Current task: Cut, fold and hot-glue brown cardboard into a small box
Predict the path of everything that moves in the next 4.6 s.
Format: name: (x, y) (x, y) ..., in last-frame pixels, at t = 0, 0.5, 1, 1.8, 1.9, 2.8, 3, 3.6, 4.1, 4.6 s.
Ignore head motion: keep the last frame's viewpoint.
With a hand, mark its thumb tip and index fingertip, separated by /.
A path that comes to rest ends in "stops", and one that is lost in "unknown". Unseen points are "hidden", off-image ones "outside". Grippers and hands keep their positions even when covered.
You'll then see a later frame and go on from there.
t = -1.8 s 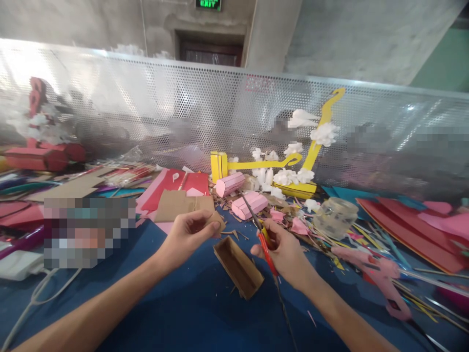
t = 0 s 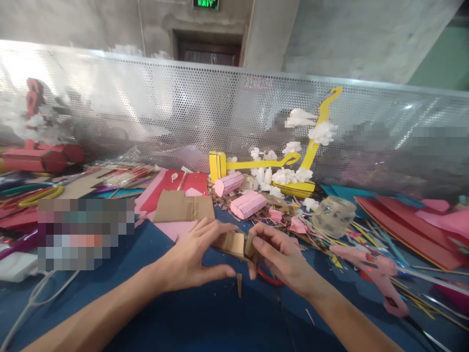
small brown cardboard box: (233, 245) (233, 250) (233, 253) (234, 258) (234, 258) (230, 246) (230, 246) (230, 245) (229, 236) (224, 236)
small polygonal cardboard piece: (250, 245) (245, 253) (242, 259) (242, 264) (242, 263) (237, 248) (237, 248) (236, 247) (239, 239) (235, 246)
left hand: (234, 266)/(238, 237) (235, 271)/(241, 238) (237, 271)/(238, 244) (237, 284)/(241, 247) (237, 284)/(241, 246) (234, 263)/(231, 236) (234, 265)/(230, 237) (235, 265)/(230, 233) (227, 254)/(232, 246) (225, 247)/(232, 233)
right hand: (252, 239)/(249, 245) (244, 241)/(254, 255) (244, 246)/(254, 260) (242, 251)/(245, 263) (244, 251)/(248, 264) (245, 237)/(245, 251) (245, 238)/(245, 252) (243, 239)/(240, 250) (247, 237)/(252, 244) (236, 257)/(235, 254)

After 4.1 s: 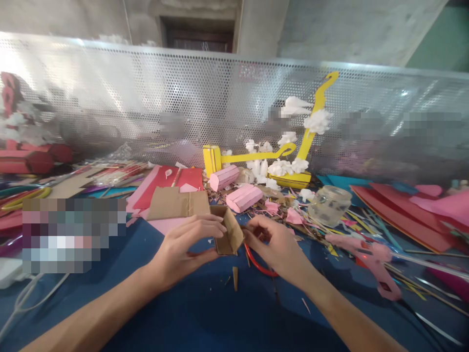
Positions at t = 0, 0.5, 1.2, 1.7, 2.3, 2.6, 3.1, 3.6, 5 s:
small brown cardboard box: (222, 231) (218, 230) (219, 234) (208, 235) (204, 235) (205, 222) (198, 224) (204, 247) (206, 263)
small polygonal cardboard piece: (234, 233) (230, 240) (228, 245) (226, 248) stops
slim metal craft knife: hidden hidden hidden hidden hidden hidden (251, 203) (262, 222) hidden
left hand: (220, 249)/(224, 241) (218, 242)/(224, 228) (220, 243)/(225, 233) (213, 247)/(221, 235) (208, 246)/(212, 226) (215, 234)/(206, 216) (210, 211)/(210, 214) (215, 230)/(210, 243) (206, 251)/(208, 261)
right hand: (241, 231)/(246, 237) (230, 252)/(229, 249) (228, 249)/(228, 249) (252, 218)/(253, 219) (245, 219)/(246, 212) (242, 210)/(243, 203) (252, 199)/(246, 197) (249, 224)/(244, 222) unknown

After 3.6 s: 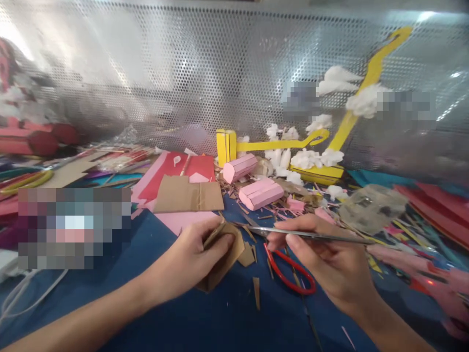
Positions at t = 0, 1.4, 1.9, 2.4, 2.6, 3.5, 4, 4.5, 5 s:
small brown cardboard box: (221, 256) (221, 271) (217, 272) (217, 271) (221, 264) (225, 261) stops
slim metal craft knife: (308, 235) hidden (259, 289) (287, 272) (297, 265) (298, 247) stops
left hand: (235, 236)/(227, 250) (222, 256)/(223, 268) (221, 254)/(216, 268) (220, 252)/(213, 268) (221, 249)/(217, 262) (224, 253)/(223, 262) (223, 252)/(219, 264) (225, 252)/(225, 261) (223, 251)/(224, 260)

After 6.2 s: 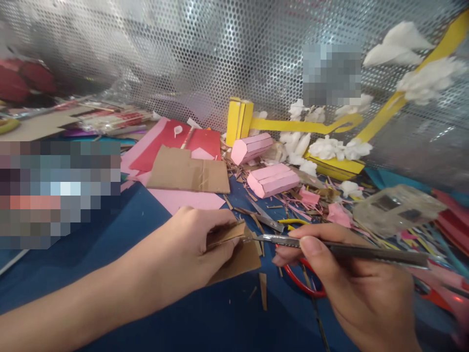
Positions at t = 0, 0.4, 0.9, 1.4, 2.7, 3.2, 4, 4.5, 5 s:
small brown cardboard box: (232, 252) (234, 247) (234, 246) (234, 244) (238, 239) (244, 241) (246, 243) (245, 244) (246, 249)
slim metal craft knife: (341, 250) (357, 255) (370, 259) (367, 270) (338, 242) (351, 248) (341, 242) (338, 241) (327, 234)
left hand: (233, 241)/(233, 250) (234, 243)/(235, 250) (236, 242)/(241, 248) (231, 242)/(245, 241) (242, 239)/(239, 247) (262, 243)/(258, 233) (261, 245)/(242, 249) (262, 249)/(241, 253) (266, 251)/(241, 255)
right hand: (299, 235)/(292, 239) (311, 235)/(303, 237) (316, 238)/(308, 239) (309, 246)/(300, 238) (319, 236)/(295, 224) (326, 237)/(299, 228) (318, 229)/(292, 228) (316, 229)/(291, 225) (317, 224)/(287, 227)

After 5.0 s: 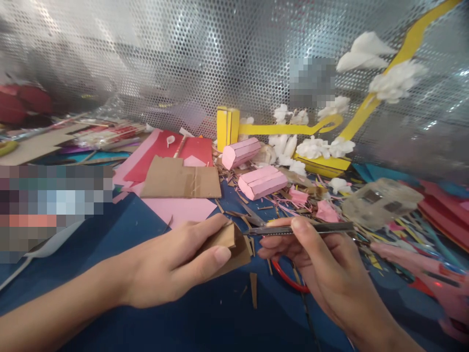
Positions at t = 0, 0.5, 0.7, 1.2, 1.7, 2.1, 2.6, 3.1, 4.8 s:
small brown cardboard box: (227, 249) (228, 250) (227, 246) (225, 240) (216, 227) (216, 262) (220, 248) (237, 218) (231, 231)
slim metal craft knife: (300, 230) (283, 228) (300, 228) (326, 298) (304, 315) (291, 240) (268, 248) (273, 246) (267, 246)
left hand: (240, 249)/(226, 255) (240, 256)/(232, 247) (237, 249)/(233, 241) (237, 235)/(232, 230) (226, 212)/(219, 223) (243, 238)/(237, 247) (212, 192)/(237, 219) (248, 253)/(256, 254) (239, 249)/(239, 245)
right hand: (291, 221)/(267, 227) (281, 216)/(270, 227) (294, 221)/(272, 225) (283, 270)/(262, 250) (276, 290)/(260, 276) (266, 234)/(257, 234) (252, 262)/(246, 257) (246, 249)/(248, 255) (240, 262)/(250, 263)

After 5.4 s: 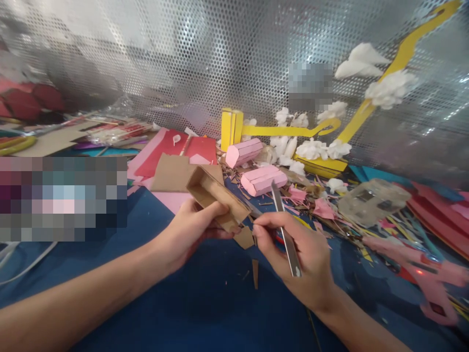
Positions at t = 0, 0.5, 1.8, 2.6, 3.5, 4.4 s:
small brown cardboard box: (218, 199) (221, 205) (218, 209) (218, 211) stops
slim metal craft knife: (286, 230) (267, 233) (261, 232) (258, 231) (256, 230) (256, 227)
left hand: (232, 206)/(234, 205) (232, 213)/(236, 213) (233, 215)/(238, 214) (233, 214)/(238, 213) (232, 214)/(237, 210) (233, 215)/(236, 208)
right hand: (257, 229)/(253, 229) (250, 234)/(240, 227) stops

